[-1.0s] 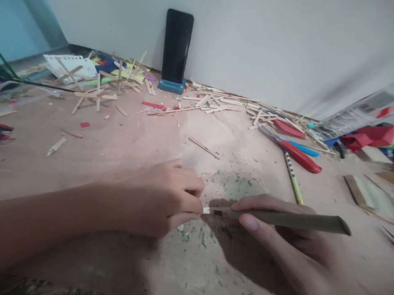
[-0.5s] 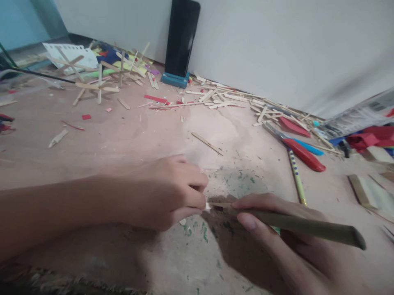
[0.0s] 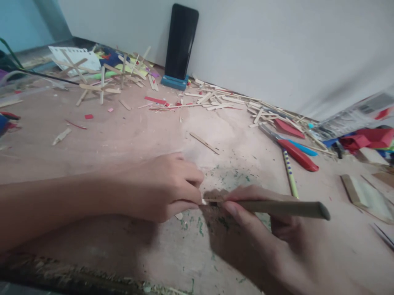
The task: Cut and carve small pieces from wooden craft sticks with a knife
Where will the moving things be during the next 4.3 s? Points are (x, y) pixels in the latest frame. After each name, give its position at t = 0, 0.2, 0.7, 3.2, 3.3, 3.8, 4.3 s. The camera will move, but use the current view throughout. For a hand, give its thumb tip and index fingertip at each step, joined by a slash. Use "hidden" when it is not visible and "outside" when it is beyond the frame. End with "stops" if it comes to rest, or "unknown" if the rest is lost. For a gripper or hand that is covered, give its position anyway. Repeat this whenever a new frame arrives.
olive-handled carving knife: (268, 207) (264, 214) (264, 205) (252, 202) (254, 204) (249, 187) (272, 189)
left hand: (200, 199)/(191, 208) (200, 201)/(194, 210) (203, 202)/(194, 211) (199, 201)/(191, 209) (199, 201)/(191, 210) (203, 205)/(197, 209) (200, 195)/(200, 203)
right hand: (223, 200)/(219, 214) (222, 204)/(218, 217) (233, 197)/(226, 214) (219, 195)/(216, 210) (220, 195)/(216, 212) (218, 187)/(218, 192) (234, 183)/(234, 198)

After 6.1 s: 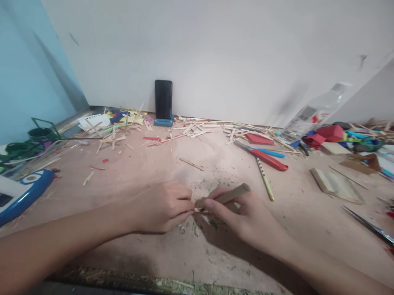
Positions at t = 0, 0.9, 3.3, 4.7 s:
olive-handled carving knife: (224, 197) (223, 199) (235, 184) (228, 201)
flat wooden craft stick: (197, 211) (197, 211) (192, 214) (193, 224)
left hand: (194, 211)/(189, 216) (194, 211)/(189, 216) (191, 216)/(179, 218) (194, 250)/(204, 213)
right hand: (204, 198)/(209, 216) (202, 199)/(208, 214) (214, 184)/(213, 188) (202, 211)/(207, 213)

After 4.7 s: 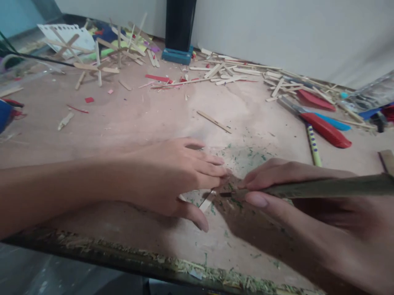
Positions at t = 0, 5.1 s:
olive-handled carving knife: (305, 188) (289, 205)
right hand: (239, 193)/(245, 196) (238, 186)/(231, 204)

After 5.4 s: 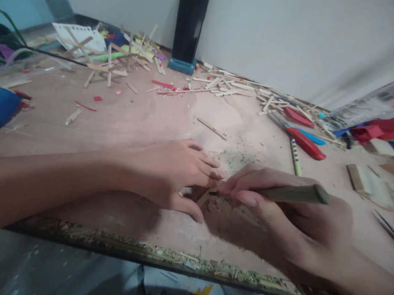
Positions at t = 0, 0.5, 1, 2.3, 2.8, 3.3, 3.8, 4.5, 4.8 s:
olive-handled carving knife: (268, 194) (263, 174) (268, 180) (277, 180) (281, 180) (286, 181) (291, 181) (283, 182) (294, 183)
flat wooden craft stick: (206, 196) (208, 197) (218, 196) (216, 197) (216, 188) (215, 186) (216, 191) (216, 191) (211, 201)
left hand: (203, 222)/(218, 193) (205, 212)/(221, 193) (208, 187)/(199, 193) (204, 187)/(199, 191) (213, 184)/(200, 186) (213, 182)/(196, 184) (208, 190)/(198, 191) (210, 190)/(199, 193) (199, 177)/(208, 187)
right hand: (223, 196)/(226, 193) (243, 163)/(238, 185) (241, 184)/(249, 199) (252, 194)/(255, 208) unknown

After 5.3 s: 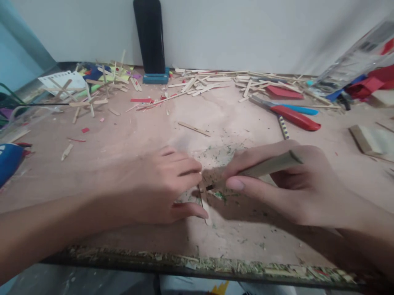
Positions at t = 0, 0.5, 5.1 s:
left hand: (210, 216)/(197, 186) (217, 228)/(202, 185) (197, 188)/(188, 198)

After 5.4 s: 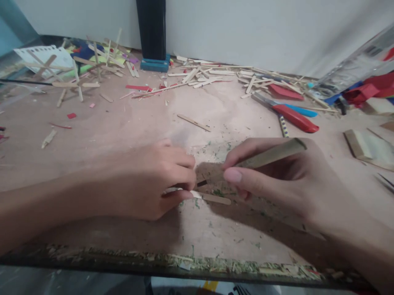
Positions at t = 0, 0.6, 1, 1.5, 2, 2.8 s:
olive-handled carving knife: (252, 163) (247, 162) (240, 163) (239, 167) (235, 163) (264, 145)
left hand: (189, 189)/(185, 197) (196, 192)/(187, 197) (197, 191)/(186, 196) (199, 184)/(190, 193) (196, 182)/(191, 193) (192, 181)/(190, 187)
right hand: (210, 177)/(225, 174) (209, 177)/(234, 194) (205, 177)/(227, 189) (195, 181)/(218, 197) (202, 176)/(218, 187) (227, 153)/(243, 168)

